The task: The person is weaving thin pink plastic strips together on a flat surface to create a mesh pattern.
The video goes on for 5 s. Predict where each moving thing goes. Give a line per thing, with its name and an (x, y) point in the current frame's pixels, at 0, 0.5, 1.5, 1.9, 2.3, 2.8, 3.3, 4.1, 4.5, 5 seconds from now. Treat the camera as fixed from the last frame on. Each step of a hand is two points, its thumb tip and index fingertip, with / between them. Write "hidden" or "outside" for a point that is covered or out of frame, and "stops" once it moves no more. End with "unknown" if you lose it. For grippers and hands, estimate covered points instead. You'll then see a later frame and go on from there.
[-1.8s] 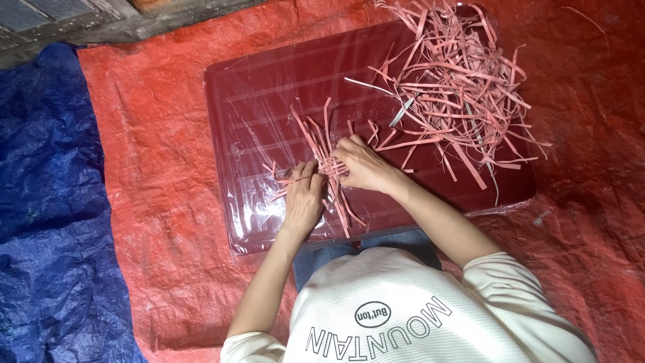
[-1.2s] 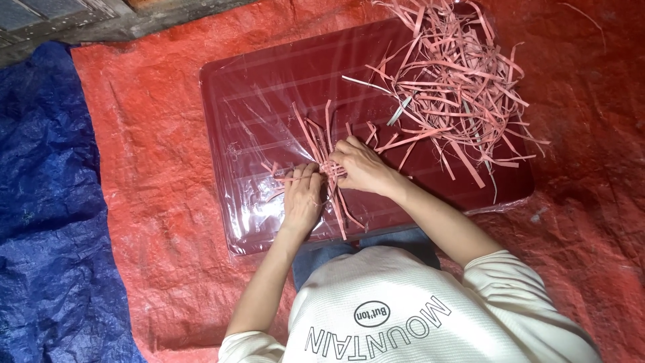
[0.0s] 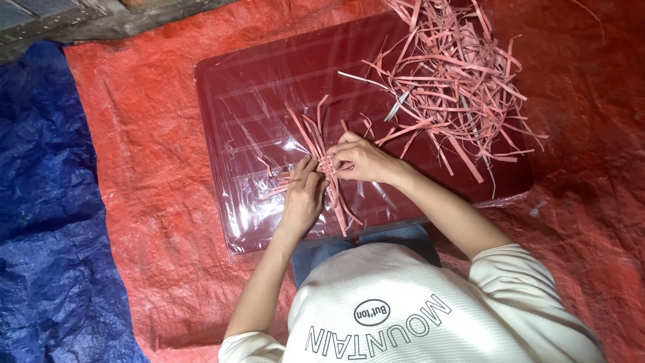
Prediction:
left hand: (329, 181)/(321, 178) (329, 181)/(321, 180) (338, 182)/(322, 179) (339, 184)/(322, 178) (342, 186)/(324, 169) (340, 186)/(321, 160) (339, 185)/(321, 161) (319, 198)/(318, 170) (317, 183)/(311, 180) (318, 175)/(317, 170)

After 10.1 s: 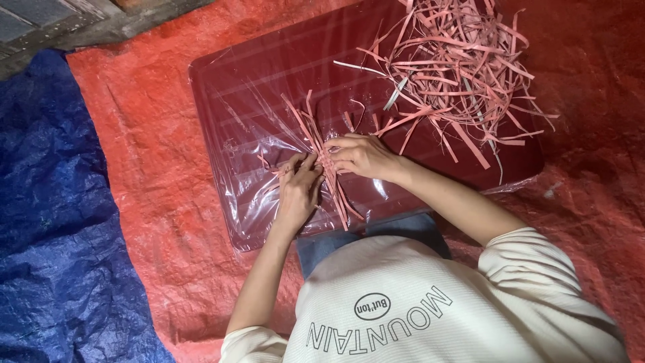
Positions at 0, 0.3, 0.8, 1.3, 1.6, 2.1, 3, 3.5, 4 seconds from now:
left hand: (323, 176)/(322, 169) (323, 175)/(318, 168) (334, 179)/(318, 154) (333, 178)/(320, 155) (331, 177)/(325, 154) (341, 176)/(325, 154) stops
right hand: (332, 167)/(331, 159) (333, 166)/(334, 157) (333, 167)/(327, 151) (336, 167)/(329, 151) (335, 168)/(331, 152) (344, 176)/(332, 153) (352, 169)/(337, 153) (427, 34)/(418, 35) (447, 53)/(434, 53)

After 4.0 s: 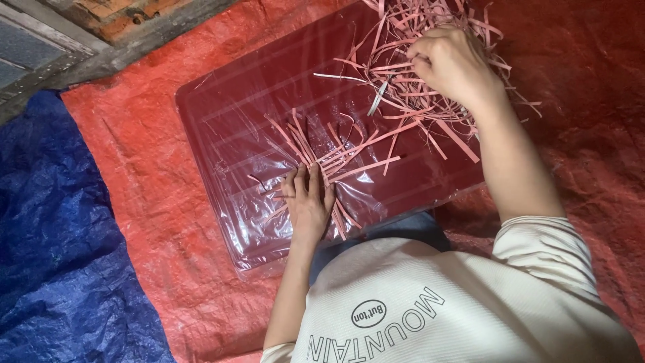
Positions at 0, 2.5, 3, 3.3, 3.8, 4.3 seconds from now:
tangled pile of pink strips: (435, 66) (431, 54) (431, 54) (431, 54) (431, 54) (436, 44)

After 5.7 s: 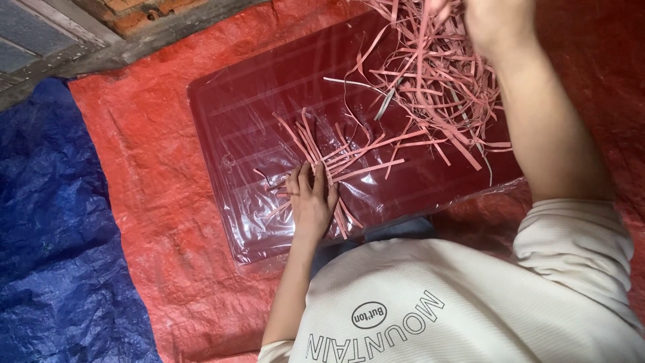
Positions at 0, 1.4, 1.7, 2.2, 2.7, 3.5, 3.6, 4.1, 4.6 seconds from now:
woven pink strip mesh: (322, 167) (309, 174) stops
single pink plastic strip: hidden (352, 120) (347, 148) (344, 173) (353, 170) (349, 175) (343, 176) (355, 168) (354, 173)
left hand: (335, 185)/(320, 164) (322, 188)/(306, 169) (318, 189)/(302, 170) stops
right hand: outside/(416, 1) (351, 119)/(352, 128) (324, 138)/(322, 144) (329, 169)/(333, 174) (333, 167)/(333, 168) (326, 166)/(320, 165) (324, 167)/(321, 166) (326, 160)/(324, 162) (333, 167)/(330, 167)

